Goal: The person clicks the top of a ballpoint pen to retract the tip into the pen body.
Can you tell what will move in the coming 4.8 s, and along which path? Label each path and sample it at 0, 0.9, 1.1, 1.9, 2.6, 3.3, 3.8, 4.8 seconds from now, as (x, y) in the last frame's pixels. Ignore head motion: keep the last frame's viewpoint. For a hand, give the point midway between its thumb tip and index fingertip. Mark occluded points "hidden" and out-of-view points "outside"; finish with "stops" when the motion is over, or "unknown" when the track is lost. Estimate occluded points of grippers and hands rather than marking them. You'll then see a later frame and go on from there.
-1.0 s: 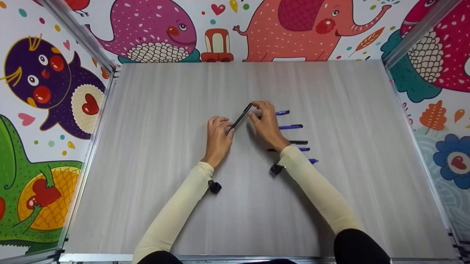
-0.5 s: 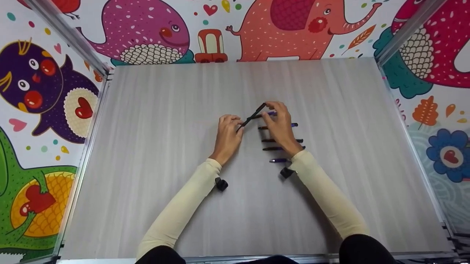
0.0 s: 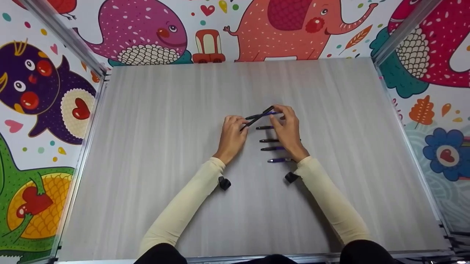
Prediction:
black ballpoint pen: (258, 117) (264, 122) (262, 122) (261, 126) (262, 129) (263, 131) (264, 132) (261, 118)
left hand: (249, 129) (262, 138) (263, 140) (262, 141) (263, 144) (264, 145) (265, 145) (251, 127)
right hand: (271, 114) (267, 110) (265, 111) (260, 116) (260, 119) (262, 120) (263, 121) (279, 114)

